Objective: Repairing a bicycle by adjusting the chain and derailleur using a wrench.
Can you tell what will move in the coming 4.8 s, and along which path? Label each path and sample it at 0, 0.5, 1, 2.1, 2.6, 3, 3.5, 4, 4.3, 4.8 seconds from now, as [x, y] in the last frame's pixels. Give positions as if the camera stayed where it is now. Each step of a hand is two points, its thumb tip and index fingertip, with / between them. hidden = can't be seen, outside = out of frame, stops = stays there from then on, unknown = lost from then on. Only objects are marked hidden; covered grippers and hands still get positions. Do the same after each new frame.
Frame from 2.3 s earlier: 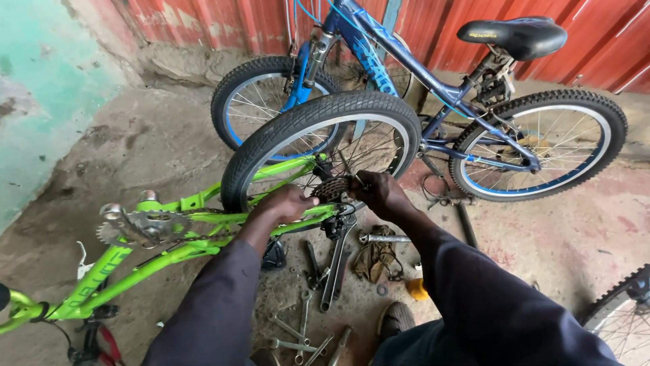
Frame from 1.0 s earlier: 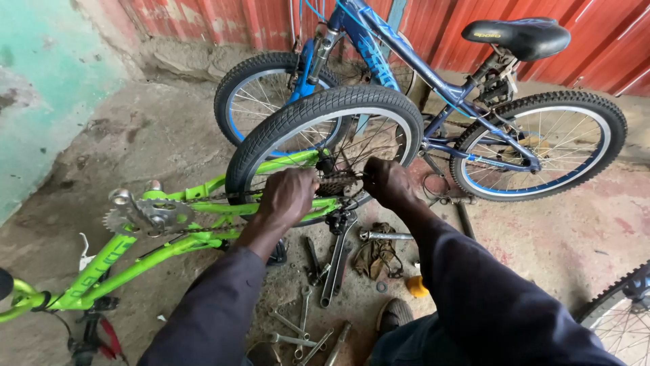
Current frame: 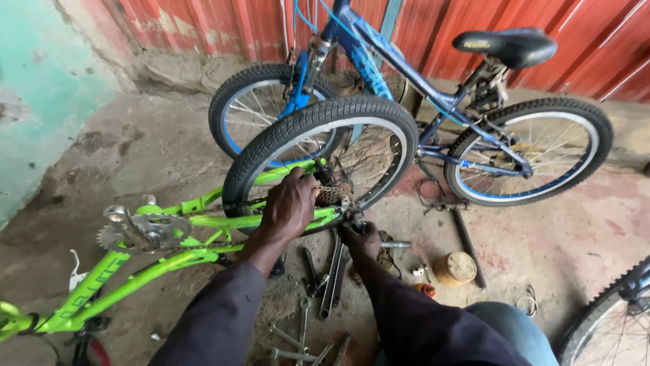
black rear derailleur: [355, 224] [379, 204] [375, 178] [390, 176] [358, 182] [350, 187] [354, 181] [351, 177] [329, 198] [324, 204]
bicycle chain: [249, 204] [242, 201] [242, 199] [284, 194] [277, 178] [273, 181] [272, 193] [264, 180] [242, 198] [217, 209]
left hand: [316, 194]/[313, 195] [317, 184]/[315, 184] [316, 184]/[314, 185] [340, 207]/[341, 209] [334, 175]/[337, 160] [333, 197]/[331, 187] [343, 181]/[342, 180] [337, 184]/[340, 178] [304, 207]/[310, 198] [277, 221]/[275, 222]
right hand: [340, 228]/[354, 227] [365, 203]/[381, 199] [366, 186]/[382, 171] [379, 181]/[383, 170] [355, 181]/[360, 168] [347, 183]/[356, 185] [351, 180]/[362, 172] [349, 180]/[358, 169] [337, 193]/[341, 190] [339, 196]/[339, 192]

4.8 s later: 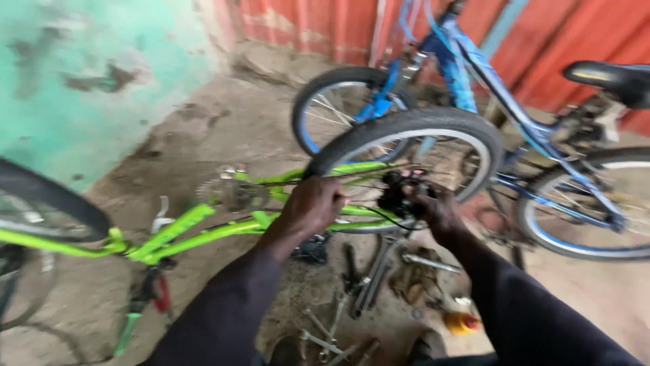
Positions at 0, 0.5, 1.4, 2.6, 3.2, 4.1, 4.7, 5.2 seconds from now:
black rear derailleur: [399, 195] [410, 190] [406, 184] [421, 195] [425, 197] [417, 202] [437, 199] [418, 202]
bicycle chain: [295, 182] [335, 175] [328, 170] [365, 173] [376, 176] [410, 181] [374, 192] [339, 198]
left hand: [346, 204]/[343, 205] [409, 211]/[400, 174] [405, 205]/[395, 171] [424, 208]/[398, 183] [421, 188]/[408, 192] [412, 172]/[411, 172] [478, 224]/[470, 217] [417, 223]/[393, 194]
right hand: [410, 192]/[409, 189] [415, 184]/[421, 190] [449, 247]/[435, 245] [431, 194]/[431, 195] [413, 193]/[422, 187] [437, 193]/[431, 194] stops

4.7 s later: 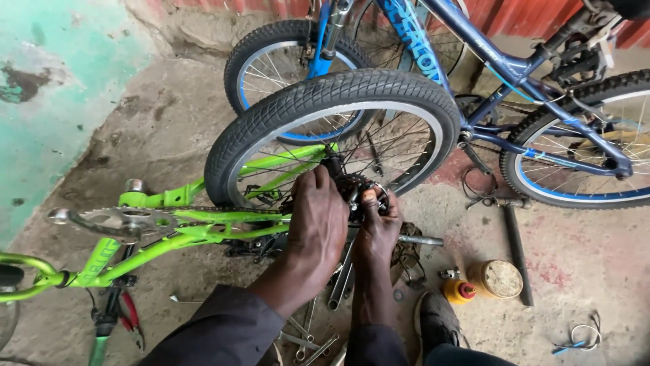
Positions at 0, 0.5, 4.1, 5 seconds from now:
black rear derailleur: [364, 201] [352, 201] [350, 198] [363, 217]
bicycle chain: [262, 211] [252, 213] [198, 228] [149, 255]
left hand: [407, 237]/[398, 227] [354, 227]/[321, 194] [336, 200]/[330, 205] [339, 200]/[310, 207]
right hand: [365, 189]/[367, 189] [368, 188]/[368, 189] [354, 204]/[352, 195] [347, 210]/[358, 198]

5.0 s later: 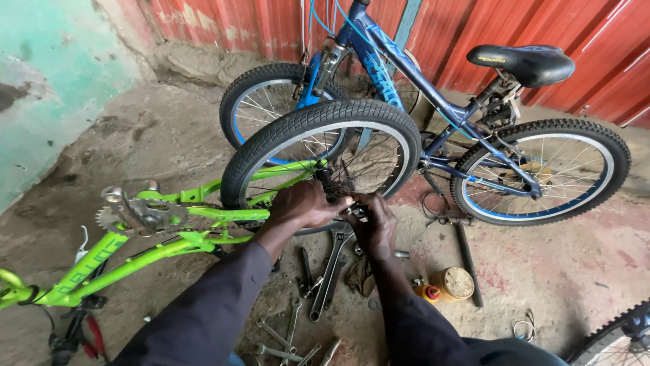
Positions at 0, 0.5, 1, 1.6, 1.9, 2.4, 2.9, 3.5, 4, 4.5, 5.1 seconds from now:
black rear derailleur: [356, 212] [351, 218] [351, 215] [345, 213] [345, 214] [344, 210] [344, 208] [347, 202] [344, 202] [344, 201] [335, 190]
bicycle chain: [239, 206] [239, 206] [239, 206] [239, 206] [239, 206] [239, 206] [239, 206] [239, 206] [297, 216] [306, 216] [301, 196]
left hand: [341, 196]/[314, 205] [344, 205]/[313, 203] [344, 202]/[315, 207] [335, 217]/[315, 211] [334, 220]/[320, 207] [326, 219]/[336, 189] [326, 204]/[330, 196] [334, 207]/[355, 202] [322, 210]/[327, 182] [342, 168]/[334, 173] [330, 153]/[331, 154]
right hand: [342, 209]/[352, 199] [341, 218]/[352, 203] [359, 207]/[356, 203] [365, 207]/[353, 215] [367, 208]/[354, 218] [363, 198]/[352, 216] [359, 195]/[352, 220] [361, 193]/[353, 209] [358, 188]/[348, 207] [360, 181]/[352, 197] [350, 175]/[348, 191]

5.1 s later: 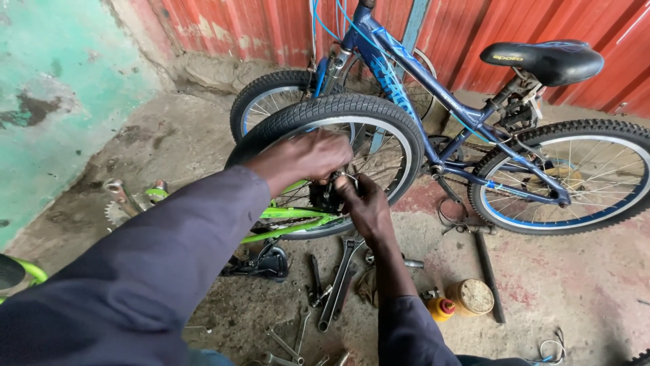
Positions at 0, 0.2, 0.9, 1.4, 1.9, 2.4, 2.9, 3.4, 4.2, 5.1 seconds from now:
black rear derailleur: [330, 193] [333, 191] [335, 193] [329, 194] [327, 193] [334, 197] [351, 205] [347, 197] [320, 185] [318, 189]
bicycle chain: [289, 198] [288, 196] [266, 167] [238, 173] [235, 188] [193, 195] [216, 189] [196, 185] [161, 191] [196, 189]
left hand: [330, 156]/[331, 158] [330, 152]/[335, 153] [260, 166]/[263, 164] [249, 165]/[245, 156] [248, 194]/[234, 190] [316, 225]/[314, 211] [315, 219]/[310, 207] [319, 222]/[311, 207] [313, 196]/[309, 186] [300, 189]/[300, 184]
right hand: [344, 177]/[344, 193] [326, 189]/[343, 193] [342, 189]/[350, 184] [344, 184]/[349, 180] [338, 186]/[349, 185] [345, 185]/[348, 183] [369, 196]/[367, 198] [364, 184]/[365, 190] [324, 172]/[326, 172] [338, 187]/[337, 190]

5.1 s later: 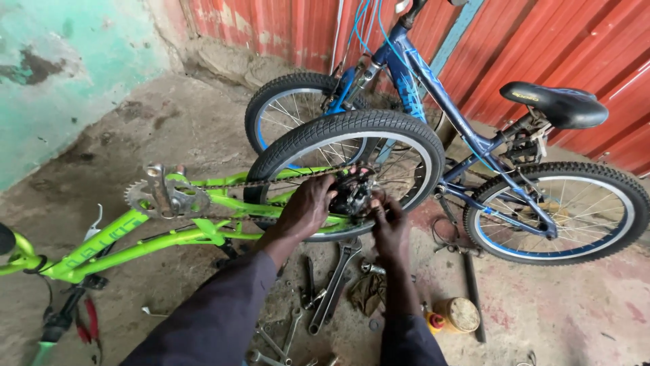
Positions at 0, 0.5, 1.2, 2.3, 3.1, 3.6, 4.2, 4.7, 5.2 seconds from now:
black rear derailleur: [352, 194] [351, 194] [360, 208] [350, 185] [332, 191] [332, 197] [330, 197] [336, 206] [354, 217]
bicycle chain: [269, 180] [268, 178] [278, 181] [288, 178] [283, 180] [276, 187] [272, 188] [277, 196] [290, 207]
lime green bicycle: [223, 210] [223, 210] [223, 210] [250, 208] [246, 203] [237, 213] [229, 212] [229, 217] [236, 206]
left hand: [335, 192]/[333, 187] [331, 192]/[332, 185] [355, 218]/[347, 191] [355, 209]/[336, 174] [333, 215]/[312, 185] [332, 219]/[311, 192] [331, 219]/[309, 193] [336, 229]/[312, 200] [348, 235]/[335, 217]
right hand: [374, 195]/[371, 197] [347, 189]/[365, 183] [380, 201]/[377, 211] [350, 277]/[353, 279] [322, 312]/[328, 312] [378, 235]/[383, 236] [363, 224]/[373, 222] [367, 229]/[377, 231] [369, 241]/[379, 242]

